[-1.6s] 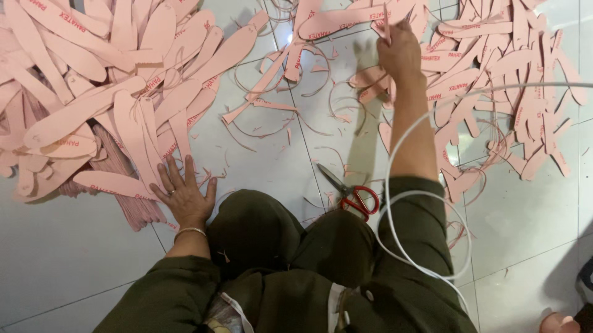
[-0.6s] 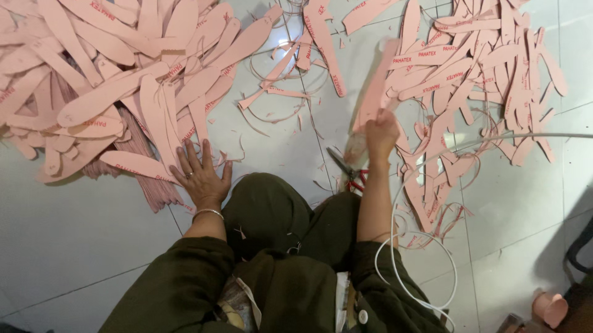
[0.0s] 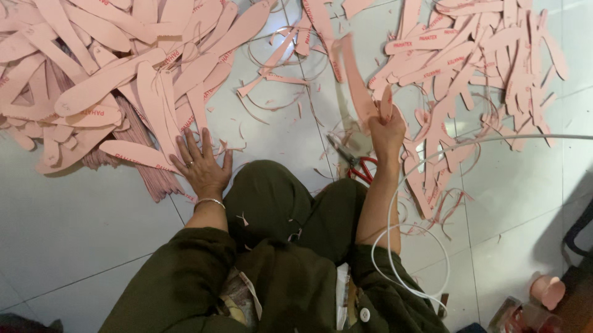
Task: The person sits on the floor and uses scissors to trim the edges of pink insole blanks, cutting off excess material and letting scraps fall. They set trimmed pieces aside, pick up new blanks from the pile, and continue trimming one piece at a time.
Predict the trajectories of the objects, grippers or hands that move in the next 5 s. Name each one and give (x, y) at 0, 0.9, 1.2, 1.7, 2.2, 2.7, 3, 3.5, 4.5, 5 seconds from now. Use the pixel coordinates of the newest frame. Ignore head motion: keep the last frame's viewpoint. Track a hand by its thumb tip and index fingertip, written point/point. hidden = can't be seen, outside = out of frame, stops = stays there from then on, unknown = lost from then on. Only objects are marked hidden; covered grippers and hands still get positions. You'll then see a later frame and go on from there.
red-handled scissors: (355, 163) (355, 163) (349, 148) (351, 147) (379, 161) (449, 218) (368, 233) (359, 224) (334, 258) (336, 267)
pink insole blank: (357, 83) (282, 189) (249, 132) (273, 175) (262, 155) (301, 168) (318, 181) (282, 171) (289, 199) (291, 204)
narrow pink offcut strip: (386, 102) (346, 183) (335, 116) (337, 111) stops
left hand: (232, 144)/(202, 118) (274, 205)/(281, 200) (253, 164)/(254, 158) (277, 171)/(275, 175) (263, 163)/(260, 164) (308, 187)/(311, 171) (326, 211)/(327, 199) (308, 208)/(297, 183) (322, 242)/(301, 208) (324, 248)/(300, 211)
right hand: (375, 116)/(377, 105) (335, 175)/(341, 144) (346, 156)/(353, 142) (347, 160)/(362, 149) (371, 165)/(381, 172) (415, 221)/(422, 205) (335, 248)/(345, 239) (346, 254)/(339, 218) (333, 314)/(313, 250) (342, 327)/(314, 259)

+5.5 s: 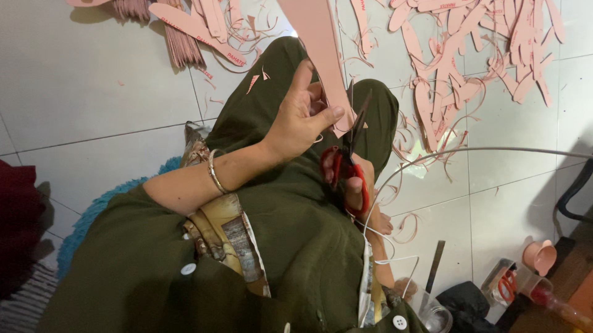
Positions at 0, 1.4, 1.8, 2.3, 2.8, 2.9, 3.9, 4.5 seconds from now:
red-handled scissors: (348, 148) (361, 142) (360, 134) (354, 142) stops
pink insole blank: (323, 56) (355, 83) (339, 77) (343, 90) (344, 99) (344, 100) (340, 113) (342, 123)
left hand: (340, 110)/(329, 63) (344, 114)/(346, 94) (332, 99)/(328, 90) (336, 112)/(331, 105) (337, 121)/(334, 113) (338, 120)/(334, 113) (342, 101)/(350, 98) (344, 112)/(352, 110)
right hand: (359, 184)/(329, 167) (335, 163)/(337, 158) (353, 164)/(339, 137) (358, 171)/(330, 152) (363, 169)/(325, 150) (362, 170)/(325, 150) (354, 168)/(325, 151) (357, 167)/(328, 154)

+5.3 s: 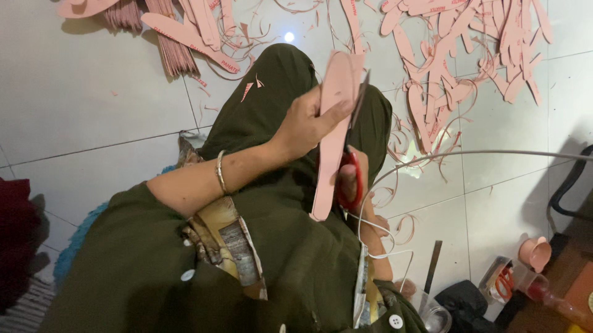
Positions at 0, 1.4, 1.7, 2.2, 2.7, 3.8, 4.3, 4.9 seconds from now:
red-handled scissors: (348, 142) (358, 135) (360, 135) (362, 135) (362, 134) (427, 105) (361, 115) (340, 130)
pink insole blank: (334, 135) (338, 147) (336, 150) (335, 154) (333, 156) (361, 60) (281, 45) (279, 49)
left hand: (344, 106)/(345, 100) (352, 112)/(350, 114) (354, 119)/(349, 121) (352, 124)/(347, 126) (350, 131)/(347, 133) (305, 71)/(300, 64) (320, 90)/(326, 91) (329, 96)/(334, 94)
right hand: (351, 170)/(324, 161) (366, 162)/(337, 145) (372, 166)/(336, 148) (376, 167)/(353, 147) (385, 160)/(340, 153) (403, 101)/(398, 105) (346, 125)/(339, 122) (344, 160)/(324, 130)

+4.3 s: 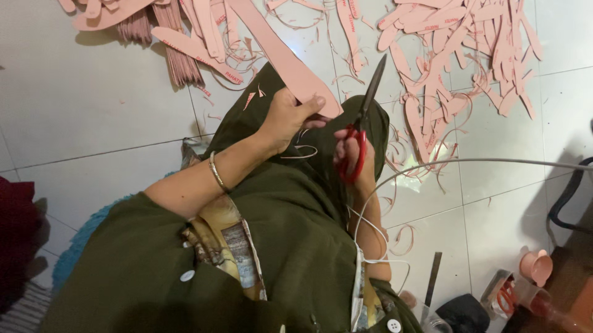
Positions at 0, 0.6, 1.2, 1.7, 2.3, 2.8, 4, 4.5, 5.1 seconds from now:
red-handled scissors: (359, 125) (339, 139) (343, 141) (345, 154) (348, 160) (405, 132) (384, 115) (355, 131) (339, 135)
pink insole blank: (283, 57) (281, 61) (277, 63) (306, 66) (331, 88) (329, 131) (291, 152) (299, 153) (314, 165)
left hand: (320, 100)/(325, 101) (328, 105)/(333, 103) (328, 109)/(333, 110) (330, 123)/(334, 119) (331, 153)/(331, 150) (289, 157)/(308, 150) (330, 130)/(333, 130) (321, 117)/(324, 109) (329, 117)/(329, 115)
right hand: (345, 135)/(338, 132) (342, 167)/(324, 139) (352, 167)/(326, 162) (333, 171)/(330, 171) (332, 166)/(325, 166) (378, 134)/(380, 136) (353, 116)/(364, 115) (346, 145)/(338, 140) (336, 150)/(325, 145)

